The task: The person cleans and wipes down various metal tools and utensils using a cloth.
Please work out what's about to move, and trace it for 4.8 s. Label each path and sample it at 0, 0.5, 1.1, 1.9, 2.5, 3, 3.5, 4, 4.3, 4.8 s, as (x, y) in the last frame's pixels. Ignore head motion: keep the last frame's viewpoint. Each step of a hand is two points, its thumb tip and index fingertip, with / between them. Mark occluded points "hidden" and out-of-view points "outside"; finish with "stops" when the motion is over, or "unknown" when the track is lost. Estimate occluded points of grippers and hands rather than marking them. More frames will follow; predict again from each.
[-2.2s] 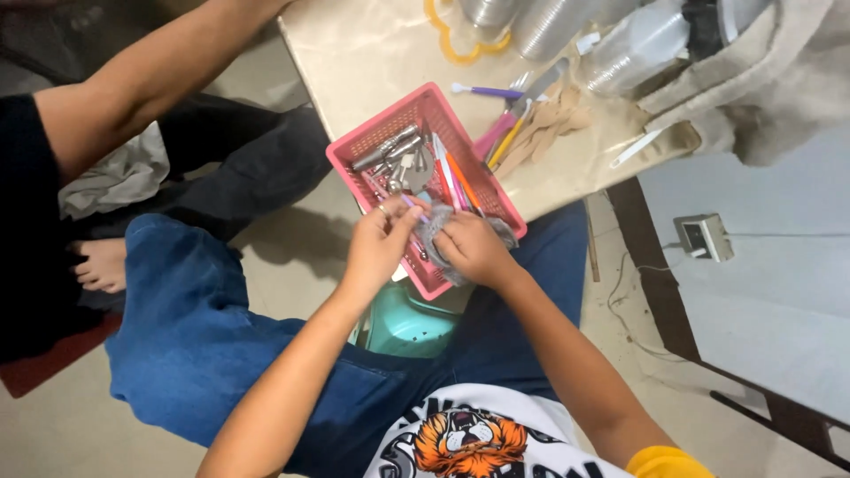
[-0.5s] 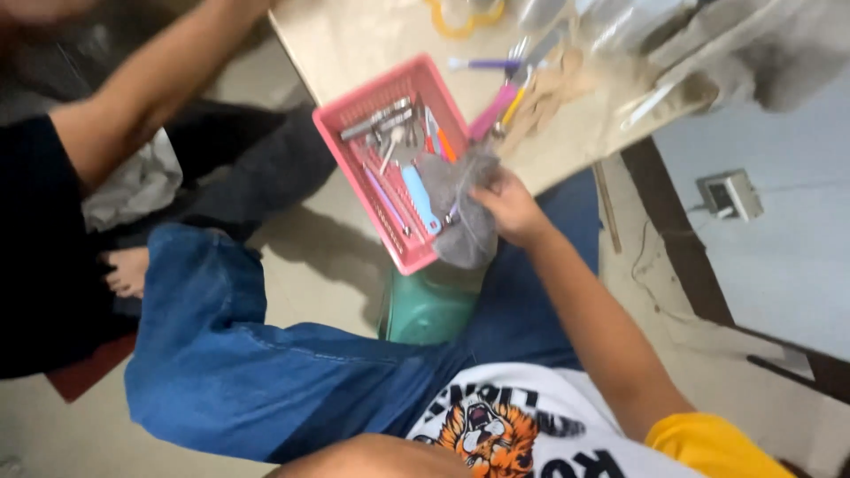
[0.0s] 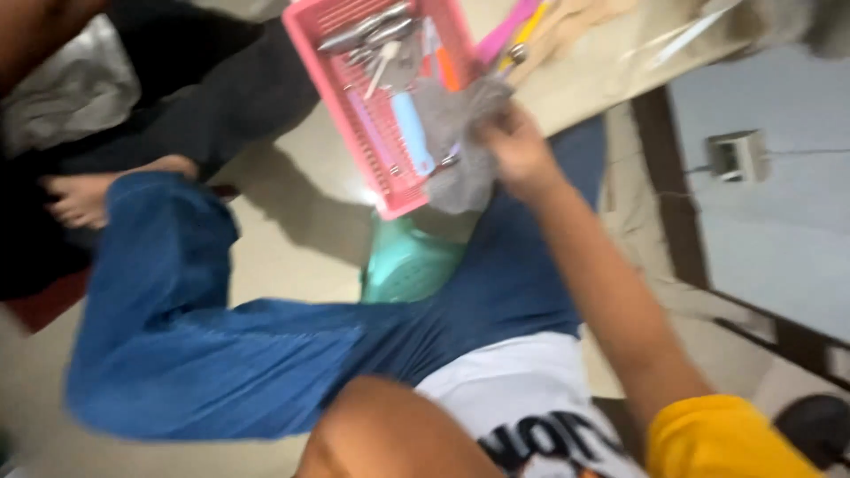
gray cloth: (458, 139) (451, 152) (493, 155) (506, 140) (526, 140) (500, 137) (503, 152) (509, 157) (496, 159) (504, 159)
lilac tool with metal ball ends: (457, 143) (473, 149) (494, 155) (507, 165) (517, 164) (486, 179) (507, 183) (490, 165) (457, 136) (475, 127)
right hand: (474, 130)/(471, 105) (463, 146)/(455, 125) (505, 142)/(501, 113) (525, 129)/(514, 117) (565, 93)/(551, 87) (505, 157)/(509, 144) (510, 152)/(494, 142) (539, 121)/(521, 112) (505, 135)/(489, 121) (536, 109)/(505, 106)

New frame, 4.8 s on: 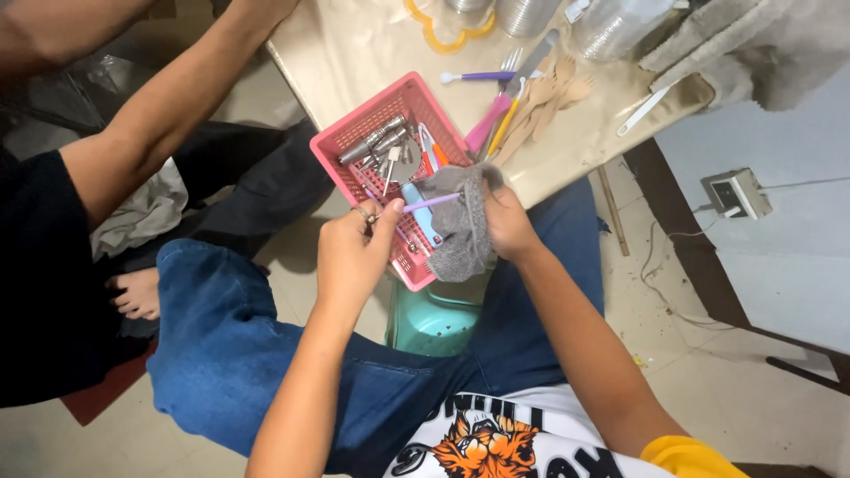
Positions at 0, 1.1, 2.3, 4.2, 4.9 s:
gray cloth: (461, 223) (454, 223) (457, 208) (509, 199) (554, 165)
lilac tool with metal ball ends: (424, 204) (447, 223) (451, 194) (546, 116) (482, 126)
left hand: (400, 206)/(390, 227) (454, 245)/(437, 248) (461, 244)/(469, 264) (383, 227)/(334, 187) (407, 231)/(380, 189)
right hand: (479, 178)/(454, 179) (448, 214)/(439, 209) (455, 223)/(454, 219) (552, 166)/(561, 146) (569, 115)/(594, 100)

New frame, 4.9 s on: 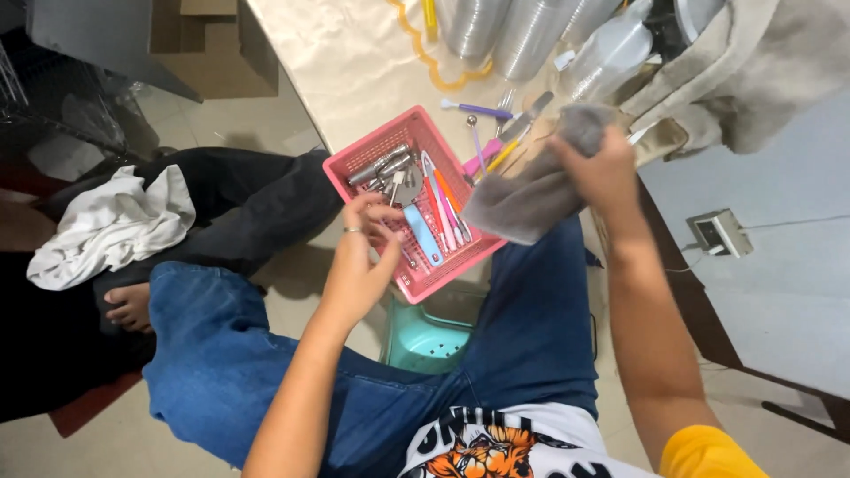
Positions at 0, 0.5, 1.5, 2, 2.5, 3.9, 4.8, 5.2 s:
gray cloth: (538, 186) (546, 176) (459, 207) (462, 210) (460, 211) (459, 218) (456, 217) (461, 224)
left hand: (399, 236)/(377, 196) (424, 246)/(424, 235) (367, 196)/(357, 168) (356, 186)/(350, 182) (357, 194)/(357, 193) (428, 230)/(418, 208) (437, 231)/(425, 211) (422, 221)/(412, 205)
right hand: (552, 142)/(575, 130) (583, 163)/(571, 135) (481, 195)/(463, 192) (480, 194)/(465, 189) (478, 197)/(463, 192) (473, 211)/(447, 189) (446, 228)/(440, 187) (467, 214)/(448, 190)

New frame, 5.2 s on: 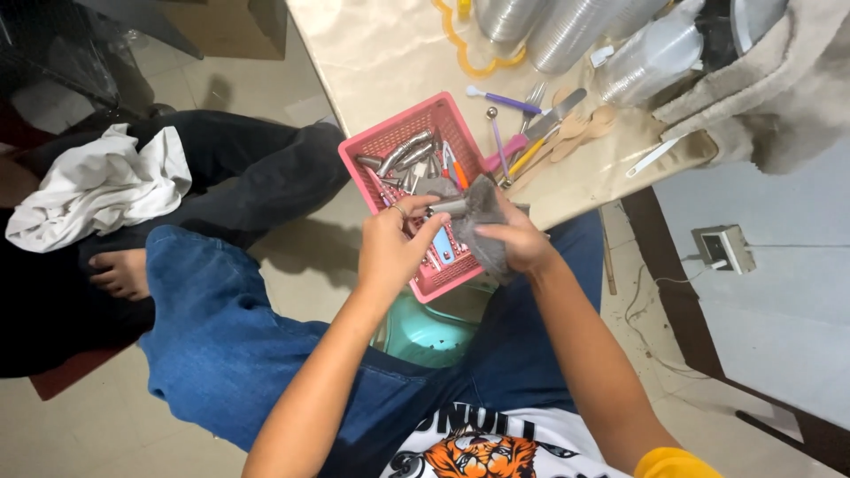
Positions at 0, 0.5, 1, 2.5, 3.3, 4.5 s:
gray cloth: (481, 223) (474, 208) (476, 218) (461, 221) (462, 223) (468, 245)
left hand: (446, 217)/(435, 199) (458, 243)/(453, 217) (450, 237)/(438, 195) (452, 231)/(454, 219) (448, 238)/(430, 222) (460, 235)/(452, 207)
right hand: (489, 214)/(470, 187) (462, 218)/(474, 180) (478, 199)/(480, 181) (462, 217)/(454, 200) (458, 221)/(451, 220) (467, 192)/(448, 216)

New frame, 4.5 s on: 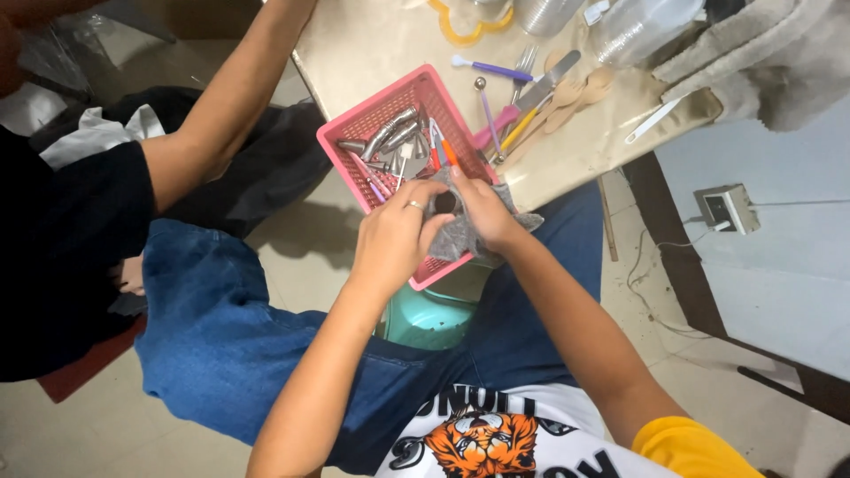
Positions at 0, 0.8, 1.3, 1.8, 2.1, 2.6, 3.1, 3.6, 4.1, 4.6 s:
gray cloth: (462, 226) (461, 196) (472, 199) (472, 190) (467, 191) (465, 190) (463, 193) (462, 192) (464, 186) (447, 184)
metal piping tip: (445, 203) (420, 189) (436, 191) (414, 173) (434, 183) (435, 186) (432, 196) (432, 197) (432, 200) (425, 216)
left hand: (450, 219)/(439, 190) (425, 203)/(401, 183) (436, 213)/(419, 190) (414, 194)/(402, 167) (436, 205)/(418, 177) (439, 207)/(420, 183) (447, 217)/(424, 177) (442, 218)/(431, 173) (442, 220)/(431, 180) (438, 227)/(426, 204)
right hand: (457, 170)/(440, 197) (488, 153)/(449, 155) (455, 187)/(451, 171) (469, 176)/(461, 160) (466, 179)/(454, 168) (461, 182)/(451, 171) (446, 193)/(440, 174) (447, 193)/(444, 172) (444, 196)/(446, 170) (434, 207)/(437, 177)

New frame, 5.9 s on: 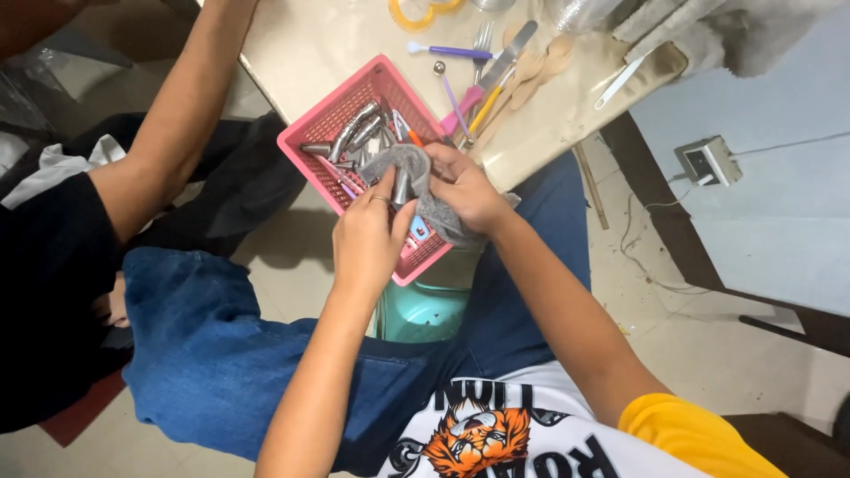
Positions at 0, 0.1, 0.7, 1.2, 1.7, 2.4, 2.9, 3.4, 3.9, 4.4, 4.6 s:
gray cloth: (422, 193) (422, 193) (426, 192) (421, 193) (418, 196) (423, 192) (437, 162) (424, 183) (419, 187) (420, 195) (422, 197)
left hand: (414, 204)/(389, 166) (415, 206)/(391, 166) (409, 214)/(389, 172) (408, 217)/(386, 174) (405, 220)/(378, 182) (405, 210)/(376, 181) (414, 193)/(385, 161) (411, 209)/(389, 173) (405, 215)/(390, 174) (409, 219)/(394, 176) (414, 216)/(395, 178)
right hand: (421, 177)/(408, 158) (420, 177)/(411, 159) (413, 176)/(400, 178) (411, 179)/(410, 168) (415, 186)/(406, 171) (419, 180)/(411, 169) (450, 152)/(437, 143) (420, 174)/(408, 163) (416, 185)/(408, 174) stops

